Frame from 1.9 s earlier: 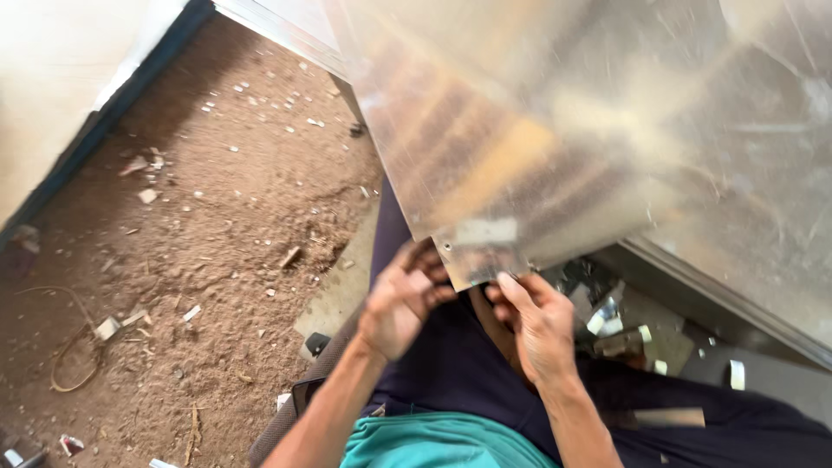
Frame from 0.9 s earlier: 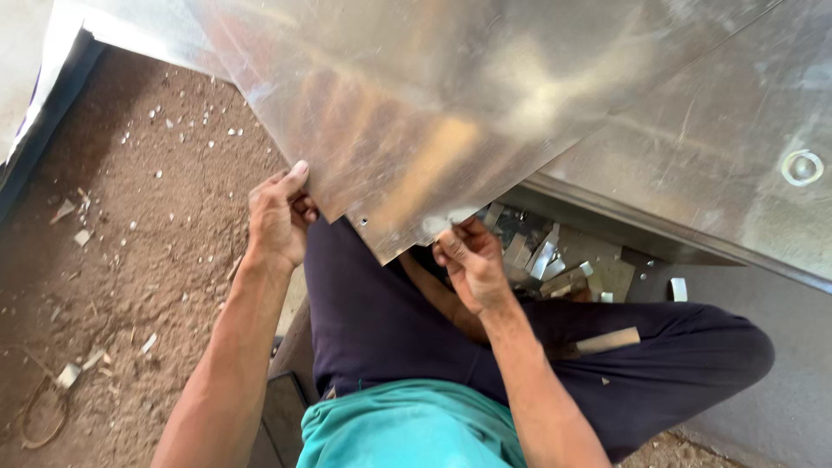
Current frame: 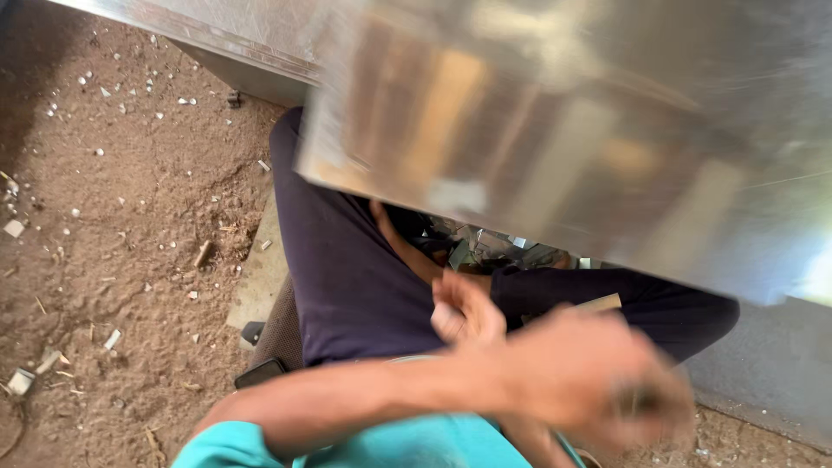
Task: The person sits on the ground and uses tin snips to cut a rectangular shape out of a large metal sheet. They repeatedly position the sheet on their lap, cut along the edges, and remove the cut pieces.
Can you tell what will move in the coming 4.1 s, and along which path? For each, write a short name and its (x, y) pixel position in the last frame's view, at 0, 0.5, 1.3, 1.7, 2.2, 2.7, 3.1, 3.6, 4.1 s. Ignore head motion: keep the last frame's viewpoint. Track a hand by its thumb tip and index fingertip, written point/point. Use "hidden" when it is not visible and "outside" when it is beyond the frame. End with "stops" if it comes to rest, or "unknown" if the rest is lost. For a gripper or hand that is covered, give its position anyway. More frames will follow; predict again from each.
large shiny metal sheet: (572, 130) (653, 156) (605, 170) (620, 211) (618, 231) (623, 234) (621, 230) (632, 238) (613, 251)
small dark metal marking template: hidden hidden hidden (622, 387) (787, 421) (804, 435) (819, 447) (743, 409) (677, 375)
left hand: (621, 405)/(614, 375) outside/(490, 4) (489, 208)/(488, 238) (646, 370)/(686, 331) (672, 325)/(749, 334) (681, 328)/(761, 334) (674, 320)/(759, 329) (696, 332)/(768, 334) (689, 376)/(674, 368)
right hand: (438, 309)/(447, 277) (551, 310)/(545, 308) outside (636, 403)/(641, 375) (783, 427)/(801, 422) (723, 388)/(736, 386) outside/(818, 424) (698, 373)/(711, 374) (656, 463)/(672, 445)

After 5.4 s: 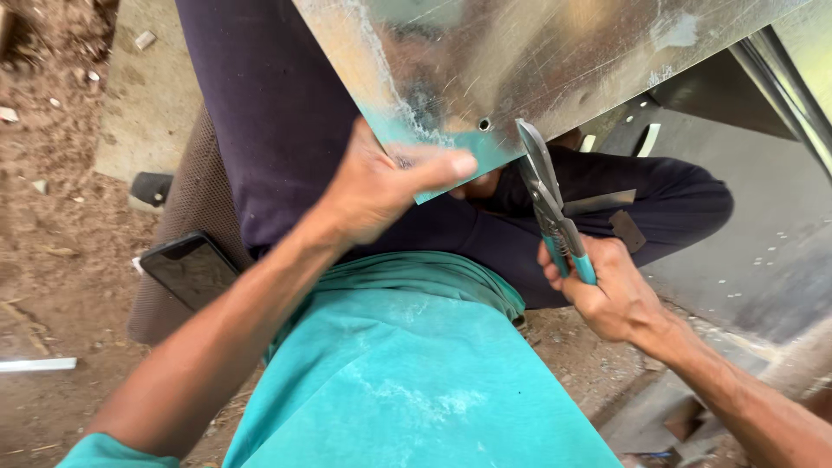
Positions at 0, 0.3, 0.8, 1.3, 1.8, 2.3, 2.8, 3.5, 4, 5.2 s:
large shiny metal sheet: (507, 58) (539, 67) (563, 85) (575, 73) (601, 38) outside outside outside (604, 50) (583, 30)
tin snips with teal handles: (553, 211) (596, 253) (553, 264) (573, 268) (598, 261) (601, 255) (601, 244) (554, 297) (561, 227) (550, 237)
left hand: (461, 156)/(455, 142) (533, 137)/(530, 131) (651, 204)/(640, 196) (650, 222)/(632, 209) (634, 229)/(622, 219) (585, 194)/(584, 172) (680, 209)/(674, 195) (655, 180)/(635, 117) (520, 157)/(517, 82) (471, 184)/(486, 105)
right hand: (569, 280)/(548, 262) (600, 324)/(577, 293) (511, 324)/(512, 267) (526, 306)/(522, 279) (559, 292)/(553, 275) (581, 296)/(580, 288) (545, 274)/(546, 245) (537, 347)/(527, 323) (585, 302)/(548, 250) (574, 297)/(567, 295)

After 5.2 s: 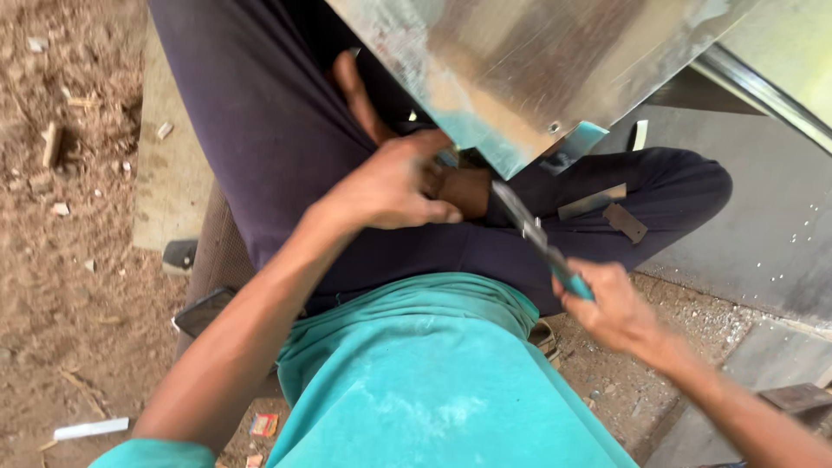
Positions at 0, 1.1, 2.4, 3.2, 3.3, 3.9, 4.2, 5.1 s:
large shiny metal sheet: (533, 58) (617, 28) (585, 32) (618, 30) (608, 29) (621, 19) (619, 25) (597, 4)
tin snips with teal handles: (542, 243) (606, 234) (606, 239) (613, 241) (612, 237) (628, 227) (626, 238) (617, 204)
left hand: (454, 205)/(456, 136) (688, 160)/(685, 155) (682, 174)/(676, 166) (671, 144)/(662, 133) (670, 143)/(661, 129) (691, 152)/(670, 138) (682, 148)/(672, 132) (687, 158)/(665, 145)
right hand: (572, 296)/(567, 296) (561, 289)/(555, 258) (556, 287)/(545, 268) (598, 299)/(587, 290) (596, 307)/(578, 284) (596, 280)/(585, 270) (616, 311)/(602, 282) (545, 247)/(548, 230)

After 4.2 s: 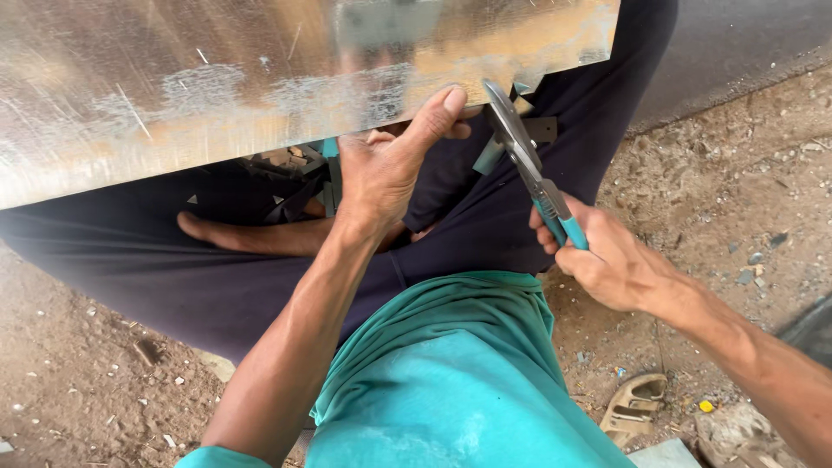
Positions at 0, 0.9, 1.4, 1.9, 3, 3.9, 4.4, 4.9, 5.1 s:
large shiny metal sheet: (273, 72) (250, 66) outside outside outside outside (204, 79) (228, 90) (230, 93)
tin snips with teal handles: (533, 172) (480, 160) (514, 231) (523, 234) (535, 232) (522, 215) (488, 213) (511, 161) (499, 166)
left hand: (448, 99)/(442, 79) (482, 87)/(473, 76) (514, 85)/(499, 103) (507, 105)/(511, 95) (531, 96)/(528, 89) (274, 123)/(279, 84) (317, 128)/(336, 115) (339, 134)/(363, 117) (328, 137)/(321, 95)
right hand: (564, 256)/(542, 229) (434, 254)/(427, 236) (507, 308)/(507, 297) (528, 303)/(525, 287) (536, 293)/(520, 292) (525, 282)/(505, 279) (532, 279)/(513, 257) (557, 223)/(537, 209) (552, 241)/(519, 221)

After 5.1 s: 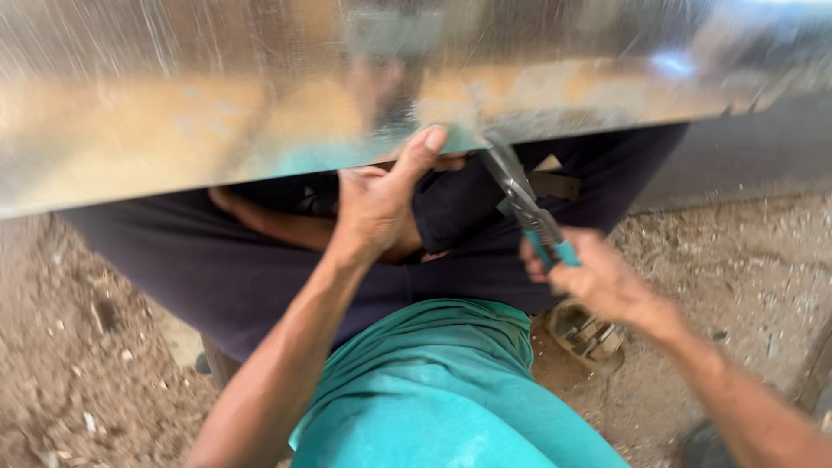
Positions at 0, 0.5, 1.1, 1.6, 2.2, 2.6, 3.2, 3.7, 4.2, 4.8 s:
large shiny metal sheet: (364, 78) (336, 87) (331, 86) (204, 89) (244, 137) (228, 151) (208, 145) (237, 128) (229, 117) (275, 71)
tin snips with teal handles: (526, 208) (508, 210) (517, 262) (513, 250) (423, 222) (430, 204) (447, 212) (450, 198) (485, 308) (457, 299)
left hand: (433, 139)/(428, 104) (509, 143)/(503, 131) (515, 176)/(486, 194) outside/(52, 247) (275, 203)/(299, 183) (268, 199)/(313, 192) (324, 177)/(333, 158) (412, 163)/(409, 145) (413, 135)/(419, 129) (417, 142)/(422, 136)
right hand: (555, 281)/(529, 258) (455, 275)/(449, 273) (491, 336)/(480, 318) (494, 312)/(485, 299) (469, 294)/(445, 268) (479, 259)/(459, 242) (478, 281)/(452, 258) (421, 270)/(420, 270) (518, 361)/(514, 345) (442, 216)/(447, 200)

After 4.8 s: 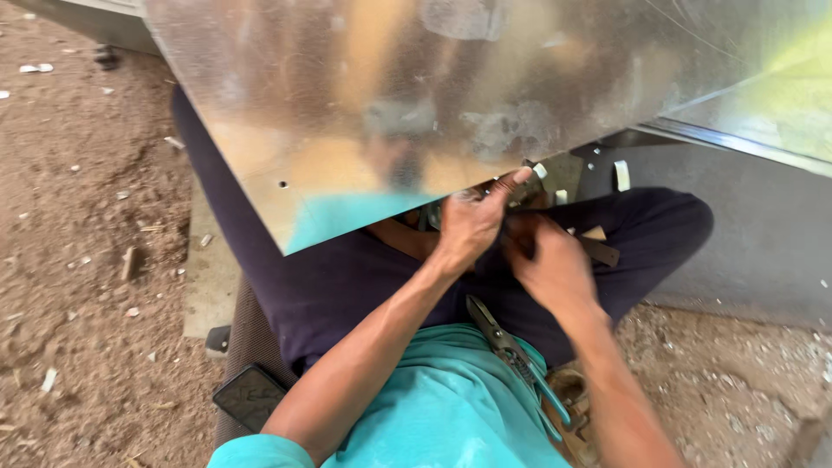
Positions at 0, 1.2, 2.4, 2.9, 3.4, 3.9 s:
large shiny metal sheet: (416, 85) outside (422, 59) (425, 61) (413, 59) (403, 62)
small dark metal marking template: (599, 251) hidden (605, 196) (616, 193) (628, 189) hidden
left hand: (523, 175)/(523, 170) (263, 179)/(264, 181) (493, 200)/(488, 194) (529, 201)/(512, 194) (505, 181)/(499, 193) (504, 181)/(500, 217)
right hand: (513, 247)/(519, 234) (545, 184)/(541, 184) (610, 205)/(622, 191) (602, 242)/(583, 237) (629, 194)/(615, 176) (595, 200)/(579, 187)

